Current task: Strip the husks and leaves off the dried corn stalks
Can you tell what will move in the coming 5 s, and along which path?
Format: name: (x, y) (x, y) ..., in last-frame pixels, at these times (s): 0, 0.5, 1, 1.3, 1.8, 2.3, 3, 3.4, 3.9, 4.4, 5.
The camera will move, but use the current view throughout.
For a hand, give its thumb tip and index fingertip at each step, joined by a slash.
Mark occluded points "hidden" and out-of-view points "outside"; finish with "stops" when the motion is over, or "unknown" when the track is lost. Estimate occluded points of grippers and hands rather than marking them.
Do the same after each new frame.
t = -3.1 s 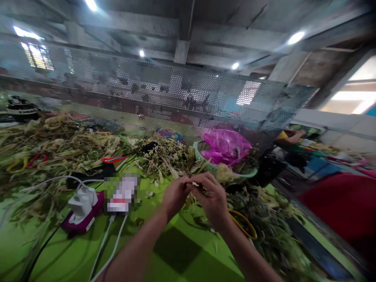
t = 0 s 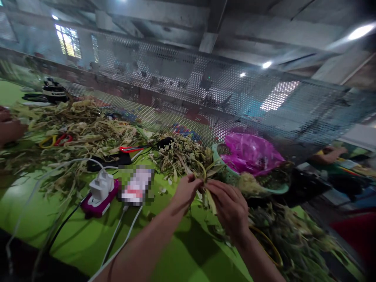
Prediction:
dried leafy stalk sprig: (204, 183) (210, 185) (211, 184) (213, 186) (209, 183) (209, 183) (210, 187) (208, 185) (208, 186) (209, 188) (207, 189)
left hand: (204, 181)/(204, 183) (211, 187)/(214, 190) (217, 193)/(210, 196) (219, 196)/(215, 197) (212, 187)/(212, 187) (212, 187)/(208, 189) (214, 192)/(212, 192) (216, 192)/(213, 193) (214, 192)/(213, 193) (217, 198)/(216, 196) (214, 199)/(209, 198)
right hand: (211, 193)/(204, 187) (214, 185)/(215, 184) (216, 185)/(213, 185) (216, 185)/(220, 188) (215, 183)/(212, 186) (221, 185)/(218, 177) (215, 188)/(214, 192) (214, 189)/(211, 189) stops

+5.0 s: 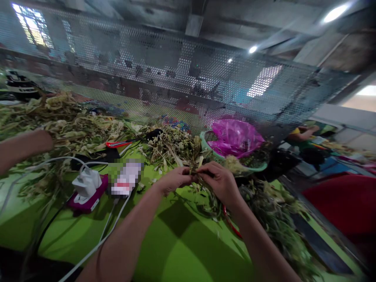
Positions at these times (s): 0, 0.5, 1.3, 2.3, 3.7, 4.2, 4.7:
dried leafy stalk sprig: (194, 172) (196, 173) (193, 175) (199, 175) (198, 168) (201, 168) (203, 173)
left hand: (200, 180)/(196, 180) (202, 185)/(197, 183) (204, 185)/(198, 184) (205, 184)/(198, 185) (202, 172)/(200, 176) (199, 175)/(198, 181) (206, 187)/(203, 191)
right hand: (201, 172)/(197, 172) (200, 173)/(198, 174) (199, 176)/(197, 174) (204, 168)/(204, 168) (201, 167)/(203, 171) (207, 165)/(213, 158) (203, 166)/(205, 171)

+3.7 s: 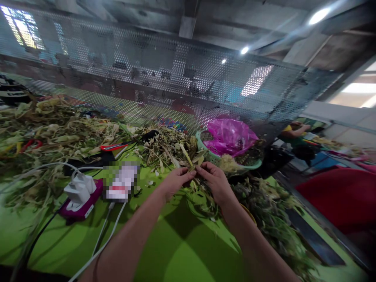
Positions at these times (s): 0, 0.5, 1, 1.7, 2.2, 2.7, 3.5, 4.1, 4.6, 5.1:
dried leafy stalk sprig: (194, 168) (197, 169) (199, 173) (185, 167) (187, 166) (184, 165) (193, 167) (195, 170) (196, 171) (192, 175)
left hand: (198, 173)/(197, 176) (196, 176)/(194, 182) (202, 188)/(200, 192) (190, 167)/(185, 168) (188, 167)/(189, 167) (183, 164)/(180, 162) (192, 166)/(191, 170) (198, 173)/(200, 176) (201, 176)/(203, 171) (199, 180)/(196, 184)
right hand: (197, 167)/(199, 171) (202, 165)/(208, 157) (199, 166)/(201, 171) (187, 176)/(187, 177) (189, 176)/(188, 178) (186, 184)/(188, 190) (197, 168)/(199, 170) (201, 166)/(199, 169) (199, 167)/(202, 171) (194, 172)/(194, 172)

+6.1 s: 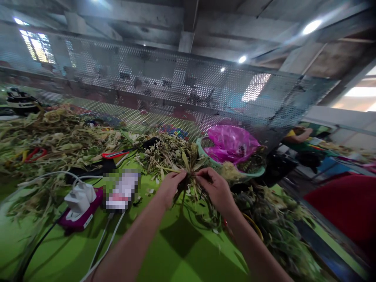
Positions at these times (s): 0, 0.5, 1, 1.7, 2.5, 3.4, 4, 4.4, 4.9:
dried leafy stalk sprig: (190, 174) (191, 176) (191, 175) (188, 172) (186, 172) (192, 175) (195, 179) (200, 178) (194, 179)
left hand: (189, 172)/(190, 175) (194, 177)/(189, 176) (192, 178)/(187, 175) (188, 173)/(188, 173) (184, 168)/(184, 171) (194, 175)/(191, 179) (199, 183)/(198, 186) (174, 159)/(191, 175) unknown
right hand: (199, 176)/(198, 176) (194, 179)/(194, 180) (198, 176)/(199, 173) (193, 182)/(190, 180) (192, 184)/(190, 184) (199, 175)/(200, 172) (198, 176)/(200, 177) (202, 174)/(205, 176) (197, 177)/(198, 177)

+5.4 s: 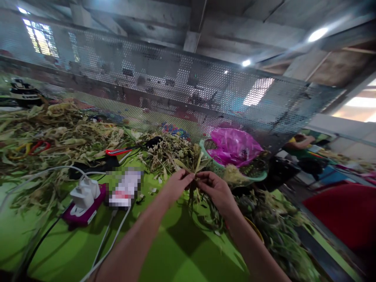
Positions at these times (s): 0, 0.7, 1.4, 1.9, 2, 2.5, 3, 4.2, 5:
dried leafy stalk sprig: (194, 175) (196, 178) (196, 178) (185, 176) (185, 175) (191, 177) (190, 176) (190, 175) (194, 181)
left hand: (196, 175)/(194, 181) (198, 180)/(195, 189) (197, 182)/(197, 181) (190, 174)/(188, 175) (188, 174)/(187, 174) (196, 180)/(195, 180) (194, 178)/(191, 179) (190, 176)/(191, 178) (196, 190)/(193, 192)
right hand: (196, 182)/(197, 176) (200, 180)/(196, 177) (200, 178)/(200, 179) (188, 190)/(182, 187) (185, 194)/(175, 191) (197, 181)/(197, 180) (197, 180)/(197, 173) (194, 181)/(194, 181) (194, 182)/(200, 176)

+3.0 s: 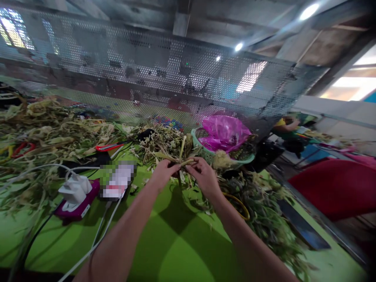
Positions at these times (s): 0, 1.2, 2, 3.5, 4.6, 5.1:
dried leafy stalk sprig: (180, 164) (180, 163) (185, 168) (181, 172) (179, 169) (172, 163)
left hand: (184, 165)/(182, 167) (181, 164)/(182, 166) (187, 177)/(185, 178) (179, 181)/(180, 179) (182, 176)/(181, 175) (174, 155)/(172, 159)
right hand: (187, 166)/(188, 160) (184, 168)/(185, 168) (184, 169)/(190, 163) (184, 177)/(180, 180) (183, 173)/(180, 173) (177, 175)/(175, 174)

